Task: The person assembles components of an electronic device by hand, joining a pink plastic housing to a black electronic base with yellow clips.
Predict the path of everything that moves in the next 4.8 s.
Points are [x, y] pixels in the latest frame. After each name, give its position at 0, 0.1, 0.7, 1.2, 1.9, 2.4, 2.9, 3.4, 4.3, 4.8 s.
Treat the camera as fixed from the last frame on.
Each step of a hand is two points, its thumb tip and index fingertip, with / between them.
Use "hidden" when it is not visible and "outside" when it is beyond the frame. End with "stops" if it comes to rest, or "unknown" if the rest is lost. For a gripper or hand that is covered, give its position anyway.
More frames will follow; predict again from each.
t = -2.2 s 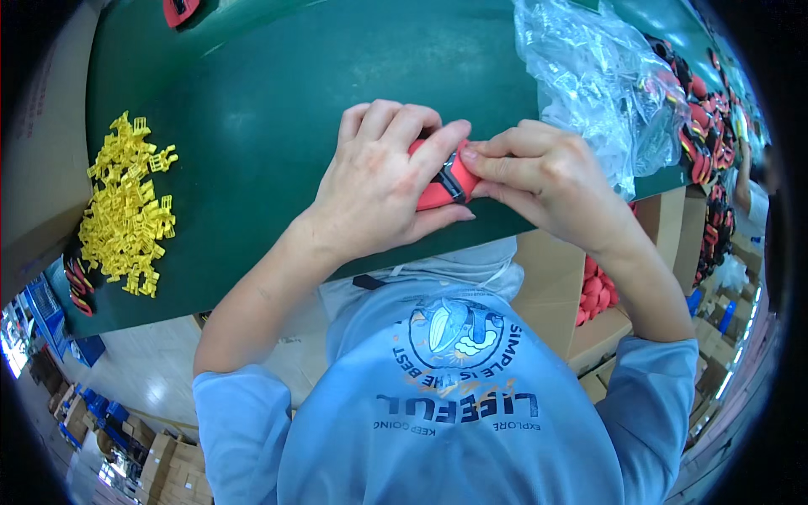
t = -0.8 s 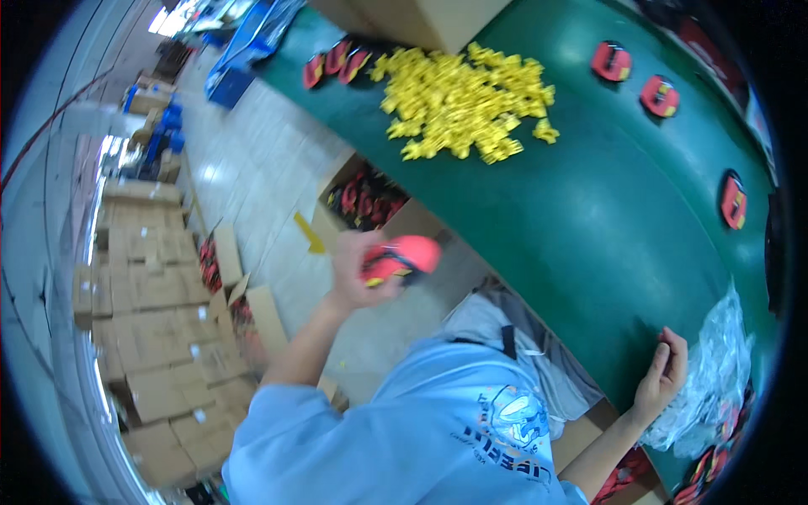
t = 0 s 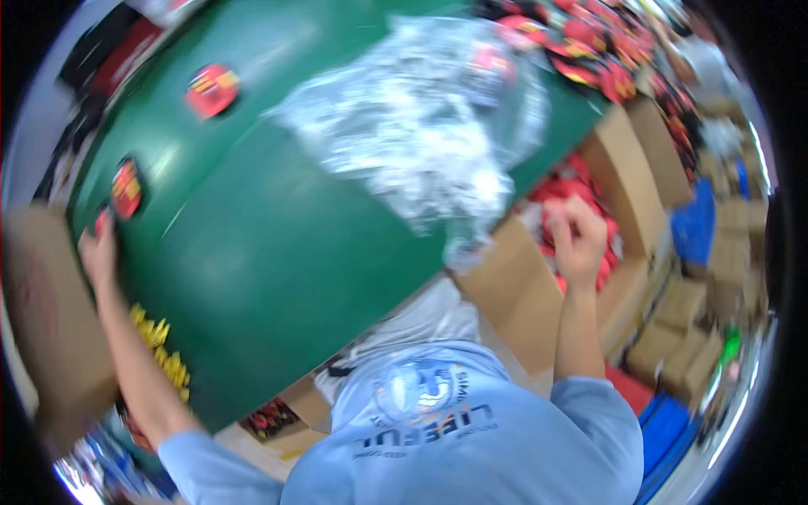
pink and black mouse body: [104, 223] [83, 244] [293, 277] [311, 267] [318, 268] [324, 258] [306, 263] [310, 269] [314, 273] [326, 275]
pink plastic cover: hidden hidden hidden hidden hidden hidden hidden hidden [578, 202] [351, 243]
small grey plastic insert: hidden hidden hidden [442, 197] [322, 243] [329, 253] hidden hidden hidden hidden
left hand: [106, 210]/[101, 212] [82, 232]/[83, 233] [290, 301]/[259, 247] [310, 286]/[281, 234] [334, 285]/[319, 244] [341, 280]/[354, 252] [308, 284]/[317, 259] [296, 292]/[281, 248] [312, 295]/[292, 243] [340, 287]/[305, 239]
right hand: [548, 212]/[546, 203] [584, 194]/[579, 191] [515, 210]/[517, 198] [451, 195]/[451, 186] [339, 230]/[331, 222] [363, 240]/[329, 233] [369, 291]/[355, 286] [523, 213]/[528, 209] [584, 206]/[580, 203] [381, 255]/[362, 229]

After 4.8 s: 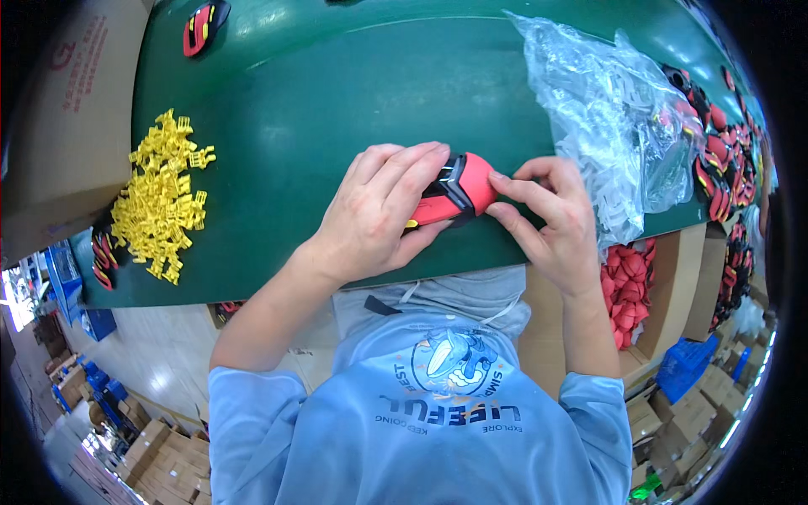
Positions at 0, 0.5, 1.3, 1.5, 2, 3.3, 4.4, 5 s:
pink and black mouse body: [438, 198] [449, 200] [452, 207] [449, 208] [453, 210] [456, 206] [453, 209] [377, 259]
pink plastic cover: [477, 182] [510, 182] [503, 192] [488, 196] [494, 197] [486, 200] [482, 200] [420, 236]
left hand: [431, 219]/[445, 149] [431, 229]/[452, 148] [437, 229]/[459, 153] [437, 230]/[460, 155] [438, 232]/[462, 155] [472, 240]/[473, 163] [471, 235]/[476, 170] [392, 278]/[356, 212]
right hand: [499, 210]/[498, 175] [500, 212]/[493, 148] [498, 215]/[493, 156] [493, 225]/[483, 166] [493, 226]/[484, 172] [495, 223]/[492, 177] [584, 155]/[548, 200] [486, 225]/[492, 160]

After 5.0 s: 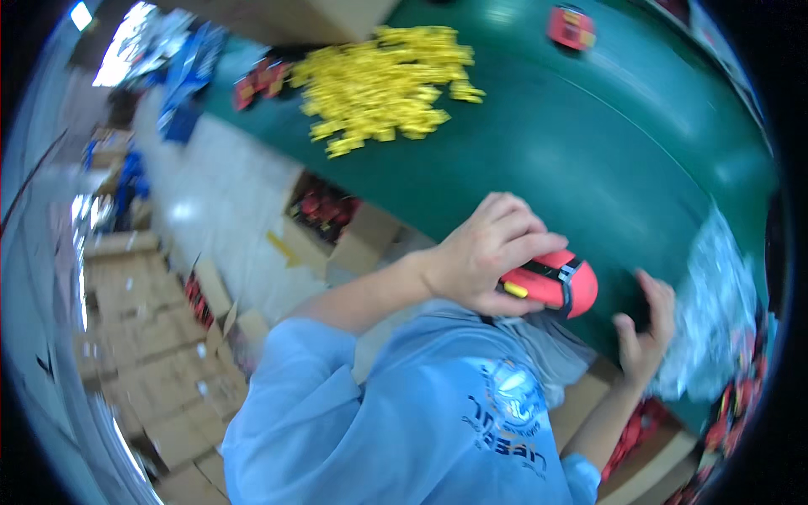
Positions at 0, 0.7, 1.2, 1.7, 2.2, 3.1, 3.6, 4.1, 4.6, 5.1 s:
pink and black mouse body: outside outside outside [514, 173] [577, 226] [552, 207] [601, 258] [596, 265] stops
pink plastic cover: hidden hidden hidden hidden hidden hidden [637, 351] [619, 285] [625, 287] [619, 282]
left hand: [530, 301]/[560, 238] [458, 14]/outside outside [507, 196]/[543, 131] [554, 237]/[599, 182] [540, 224]/[578, 178] [574, 259]/[622, 232] [575, 273]/[622, 242] [572, 272]/[623, 243] [584, 287]/[628, 246]
right hand: [610, 314]/[639, 275] [605, 340]/[623, 327] [621, 433]/[622, 431] [581, 410]/[581, 409] [592, 408]/[592, 410] [582, 428]/[581, 434] [651, 363]/[653, 350] [601, 293]/[629, 268] [604, 304]/[631, 272] [608, 297]/[628, 272]

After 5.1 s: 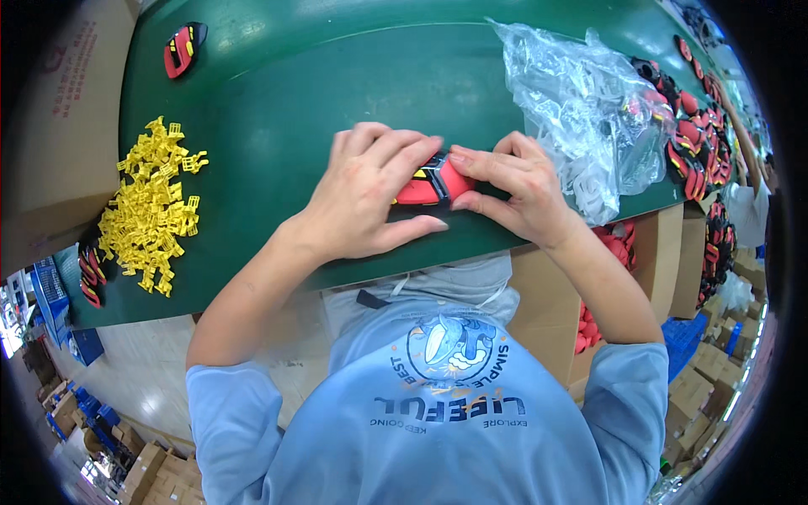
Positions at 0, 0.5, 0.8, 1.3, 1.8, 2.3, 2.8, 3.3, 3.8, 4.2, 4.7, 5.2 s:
pink and black mouse body: [424, 183] [436, 173] [407, 169] hidden hidden hidden hidden hidden hidden hidden hidden hidden
pink and black mouse body: [183, 49] [183, 49] [183, 49] [183, 49] [121, 89] [237, 77] [361, 164] [434, 189] [448, 182] [433, 178] stops
pink plastic cover: hidden hidden hidden hidden hidden hidden [618, 246] [468, 184] [472, 177] [469, 178] [468, 172] [469, 171]
left hand: [428, 213]/[436, 142] [454, 209]/[458, 145] [437, 201]/[420, 116] unknown
right hand: [461, 198]/[460, 161] [527, 143]/[507, 164] [611, 96]/[567, 152] [517, 131]/[509, 156] [648, 236]/[628, 243] [551, 255]/[559, 257] [618, 248]/[625, 237] [477, 179]/[469, 152] [468, 204]/[471, 159] [468, 203]/[465, 157] [482, 168]/[479, 148] [656, 159]/[620, 144]

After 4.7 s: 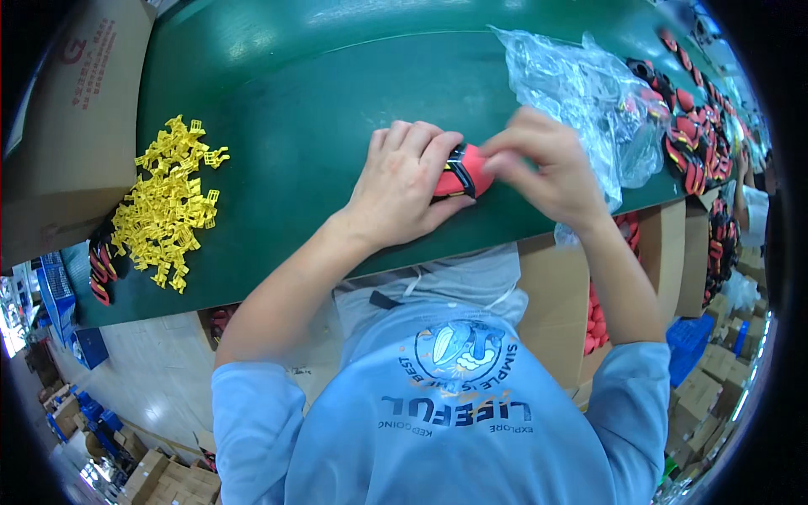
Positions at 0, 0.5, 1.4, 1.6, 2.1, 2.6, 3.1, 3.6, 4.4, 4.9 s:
pink and black mouse body: [612, 103] [612, 103] [612, 103] [612, 103] [612, 103] [620, 108] [663, 147] [492, 210] [416, 164] [411, 171]
right hand: [493, 163]/[489, 144] [649, 138]/[616, 128] [479, 192]/[484, 179] [483, 179]/[468, 162] [539, 199]/[552, 192] [626, 119]/[633, 112] [642, 139]/[664, 136] [495, 206]/[482, 173] [585, 228]/[590, 222] [608, 237]/[596, 231]

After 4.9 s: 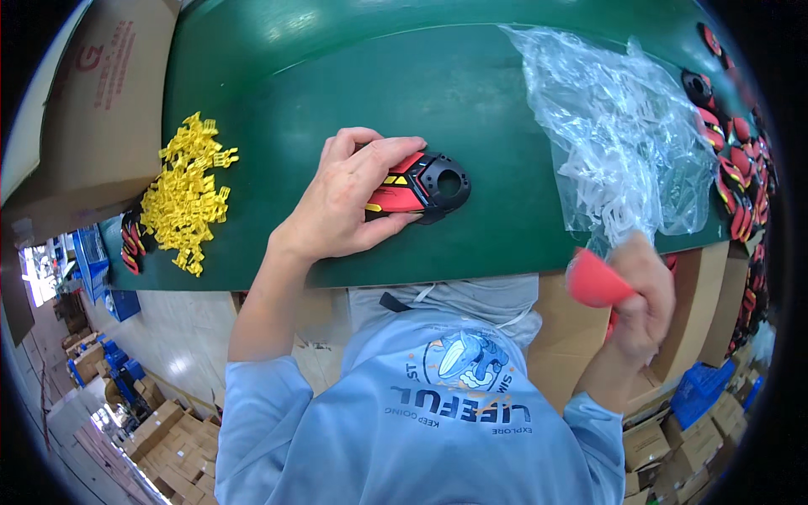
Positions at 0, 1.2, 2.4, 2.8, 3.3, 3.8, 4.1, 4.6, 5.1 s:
pink and black mouse body: [417, 187] [371, 184] [370, 190] [378, 191] [381, 194] [371, 198] [368, 201] [368, 202] [381, 207]
pink plastic cover: [596, 280] [454, 173] [454, 173] [454, 173] [422, 179] [397, 185] [400, 194] [408, 188] [413, 199]
small grey plastic insert: hidden [618, 218] [382, 170] [381, 179] hidden hidden hidden hidden hidden
left hand: [399, 215]/[419, 142] [363, 204]/[358, 142] [391, 208]/[364, 143] [395, 210]/[375, 150] [390, 203]/[377, 148] [392, 219]/[367, 137] [391, 222]/[368, 139] [394, 226]/[370, 139] [400, 230]/[388, 146]
right hand: [616, 299]/[607, 285] [620, 217]/[626, 219] [402, 189]/[396, 169] [407, 200]/[393, 179] [434, 195]/[411, 157] [420, 184]/[415, 157] [415, 218]/[394, 169] [422, 224]/[401, 162] [433, 212]/[423, 176]

